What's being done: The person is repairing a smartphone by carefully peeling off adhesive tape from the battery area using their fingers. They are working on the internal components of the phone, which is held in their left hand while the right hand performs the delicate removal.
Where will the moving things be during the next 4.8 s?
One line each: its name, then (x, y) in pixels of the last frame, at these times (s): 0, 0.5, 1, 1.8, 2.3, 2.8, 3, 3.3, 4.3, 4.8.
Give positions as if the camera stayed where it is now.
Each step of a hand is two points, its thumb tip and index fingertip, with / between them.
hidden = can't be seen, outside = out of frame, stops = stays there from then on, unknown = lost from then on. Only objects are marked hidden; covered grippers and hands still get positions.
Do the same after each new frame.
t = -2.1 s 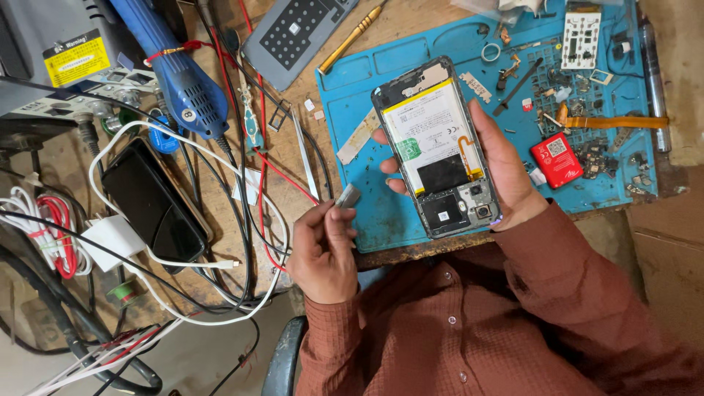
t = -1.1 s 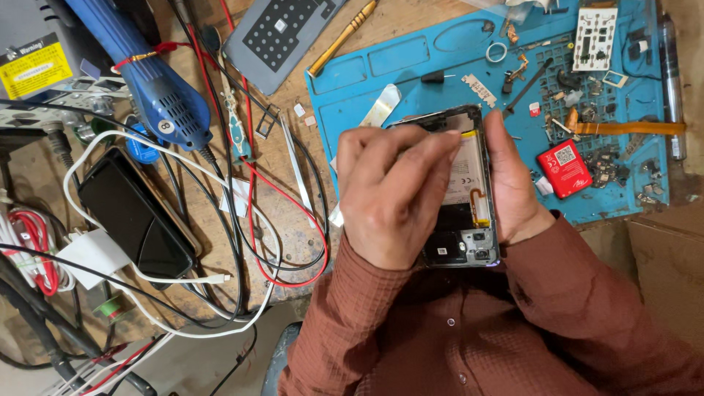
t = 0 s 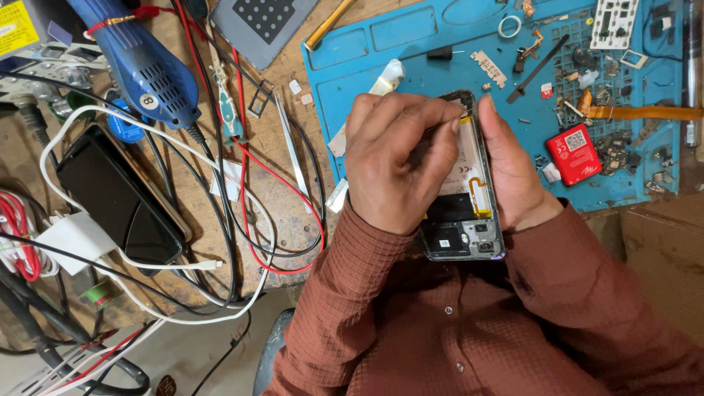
thin small metal blade: (463, 110) (458, 110) (458, 112) (451, 110) (449, 114) (452, 114) (453, 118) (453, 116) (462, 127) (452, 114)
left hand: (451, 126)/(449, 111) (448, 122)/(445, 115) (447, 126)/(447, 112) (442, 123)/(438, 116) (439, 128)/(437, 118) (440, 130)/(440, 117) (441, 136)/(440, 122) (445, 132)/(440, 123) (451, 144)/(452, 129) (444, 128)/(441, 112)
right hand: (491, 101)/(432, 123) (487, 99)/(423, 121) (485, 98)/(420, 120) (481, 98)/(420, 124) (476, 96)/(418, 130) (480, 96)/(409, 122) (482, 101)/(411, 124) (483, 101)/(413, 123) (487, 93)/(410, 125) (481, 104)/(426, 123)

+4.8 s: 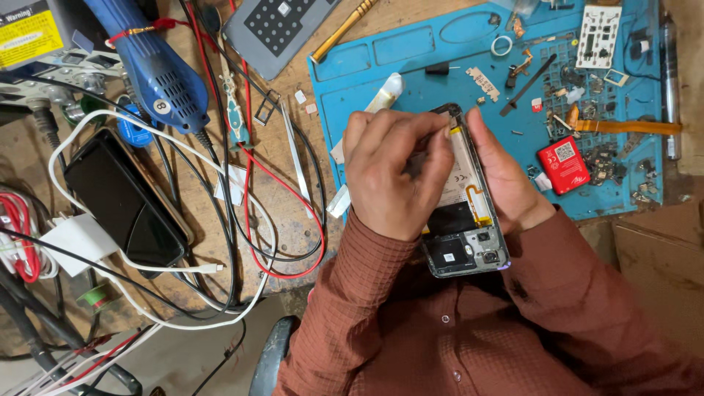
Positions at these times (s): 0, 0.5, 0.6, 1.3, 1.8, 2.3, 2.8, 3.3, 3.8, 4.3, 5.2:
opened smartphone with exposed battery: (452, 190) (449, 190) (448, 189) (452, 189) (451, 191) (444, 196) (452, 196) (448, 193) (458, 177) (434, 194) (435, 177)
thin small metal blade: (452, 123) (448, 124) hidden hidden hidden hidden hidden hidden (442, 245) (387, 248) (441, 112)
left hand: (444, 136)/(443, 121) (440, 141)/(436, 129) (443, 152)/(441, 136) (451, 161)/(450, 145) (458, 192)/(461, 180) (467, 230)/(485, 210) (421, 158)/(422, 138) (331, 196)/(329, 183) (424, 253)/(426, 246) (377, 246)/(371, 242) (433, 125)/(426, 117)
right hand: (479, 116)/(426, 133) (477, 113)/(425, 137) (478, 111)/(420, 135) (478, 111)/(405, 127) (475, 109)/(394, 126) (473, 108)/(391, 131) (478, 117)/(411, 135) (518, 105)/(397, 139) (548, 90)/(411, 98) (522, 99)/(415, 122) (508, 107)/(416, 107)

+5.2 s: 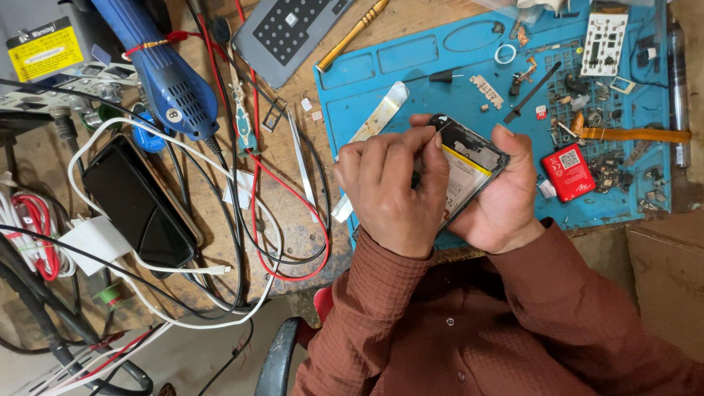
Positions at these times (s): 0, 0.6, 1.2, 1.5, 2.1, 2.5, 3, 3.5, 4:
left hand: (435, 140)/(427, 133) (435, 140)/(431, 126) (443, 151)/(442, 135) (442, 148)/(439, 135) (440, 147)/(436, 134) (431, 139)/(425, 131) (430, 137)/(424, 127) (430, 140)/(426, 128) (438, 145)/(435, 131)

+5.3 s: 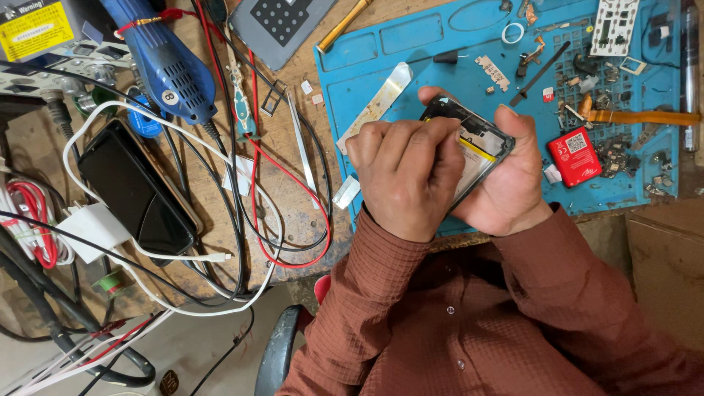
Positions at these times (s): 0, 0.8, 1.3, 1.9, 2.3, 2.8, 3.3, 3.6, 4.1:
thin small metal blade: (462, 121) (458, 119) (479, 132) (481, 129) (477, 128) (472, 127) hidden hidden hidden
left hand: (451, 136)/(452, 124) (448, 133)/(446, 121) (468, 150)/(470, 134) (469, 147)/(469, 131) (465, 147)/(467, 130) (462, 143)/(461, 129) (438, 132)/(435, 118) (404, 129)/(397, 104) (446, 139)/(452, 92)
right hand: (511, 107)/(432, 106) (511, 107)/(428, 102) (511, 105)/(428, 99) (513, 106)/(428, 99) (511, 104)/(431, 102) (512, 105)/(428, 98) (513, 104)/(433, 107) (520, 99)/(424, 97) (557, 92)/(423, 97)

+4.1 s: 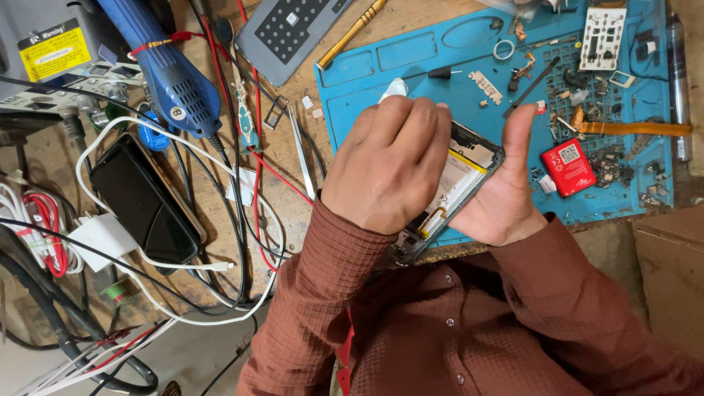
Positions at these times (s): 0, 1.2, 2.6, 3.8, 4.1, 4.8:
left hand: (433, 153)/(437, 110) (438, 155)/(449, 129) (441, 148)/(432, 139) (443, 147)/(439, 136) stops
right hand: (537, 109)/(415, 114) (537, 109)/(413, 120) (538, 108)/(422, 127) (537, 106)/(424, 131) (535, 105)/(421, 123) (534, 108)/(422, 131)

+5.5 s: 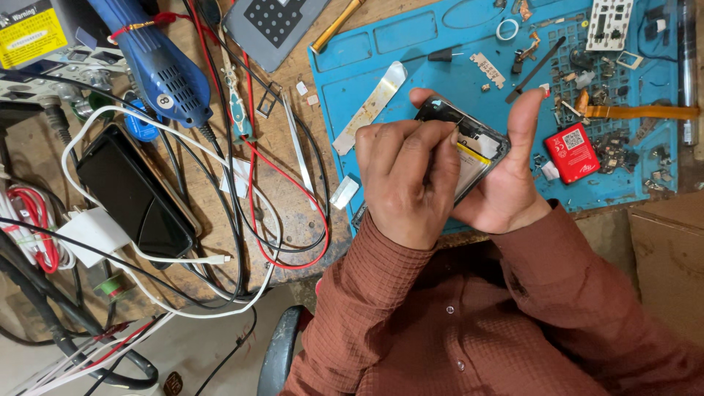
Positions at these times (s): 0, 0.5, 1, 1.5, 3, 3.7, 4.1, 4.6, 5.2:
left hand: (450, 138)/(449, 123) (451, 136)/(448, 125) (454, 142)/(454, 127) (453, 138)/(450, 124) (453, 135)/(448, 125) (463, 143)/(458, 131) (454, 138)/(450, 126) stops

